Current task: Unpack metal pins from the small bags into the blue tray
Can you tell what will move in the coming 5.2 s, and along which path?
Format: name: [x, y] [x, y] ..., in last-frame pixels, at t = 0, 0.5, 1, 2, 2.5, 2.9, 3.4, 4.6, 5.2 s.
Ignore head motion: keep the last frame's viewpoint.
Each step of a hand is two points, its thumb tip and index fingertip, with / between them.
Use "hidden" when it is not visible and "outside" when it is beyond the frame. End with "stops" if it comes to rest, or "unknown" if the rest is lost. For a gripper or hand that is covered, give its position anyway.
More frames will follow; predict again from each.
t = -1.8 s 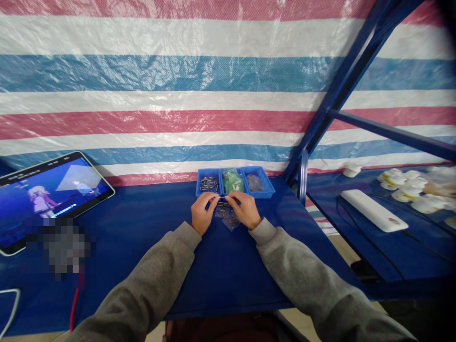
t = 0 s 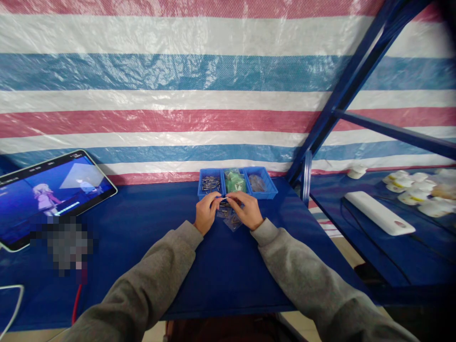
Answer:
metal pin: hidden hidden hidden hidden hidden hidden [228, 204] [226, 199] [225, 195]
left hand: [220, 200]/[221, 196] [221, 198]/[223, 196] [222, 198]/[222, 197] [221, 201]/[227, 191] [222, 200]/[223, 200] [220, 198]/[224, 196] [217, 188]/[221, 183] [223, 202]/[224, 205] [222, 200]/[224, 200]
right hand: [230, 200]/[226, 198] [233, 196]/[230, 200] [232, 198]/[228, 198] [236, 194]/[233, 198] [235, 197]/[230, 195] [235, 197]/[230, 196] [230, 202]/[230, 204] [231, 198]/[230, 199] [233, 196]/[235, 204]

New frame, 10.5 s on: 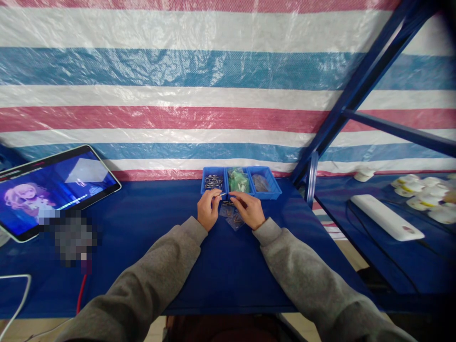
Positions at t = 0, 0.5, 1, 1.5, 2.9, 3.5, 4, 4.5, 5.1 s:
small clear plastic bag: [229, 212] [229, 212] [229, 212] [229, 212] [228, 212] [230, 197] stops
left hand: [219, 198]/[221, 193] [223, 199]/[222, 202] [223, 199]/[222, 201] [223, 199]/[224, 199] [218, 198]/[223, 199] [228, 200]/[230, 195] stops
right hand: [233, 200]/[228, 195] [235, 199]/[230, 194] [234, 200]/[230, 200] [232, 200]/[229, 203] [228, 218]/[231, 214] [238, 196]/[233, 198] [234, 200]/[232, 202] stops

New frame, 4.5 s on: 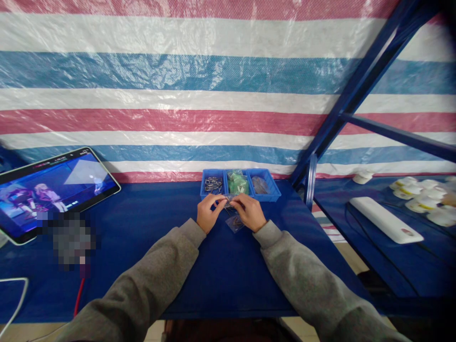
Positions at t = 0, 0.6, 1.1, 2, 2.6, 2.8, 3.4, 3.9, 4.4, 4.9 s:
right hand: [232, 203]/[232, 205] [231, 203]/[230, 205] [232, 203]/[229, 203] [236, 203]/[231, 193] [235, 201]/[231, 201] [235, 201]/[231, 201] [237, 202]/[228, 197] [234, 202]/[230, 202] [236, 201]/[230, 195] [235, 201]/[232, 201]

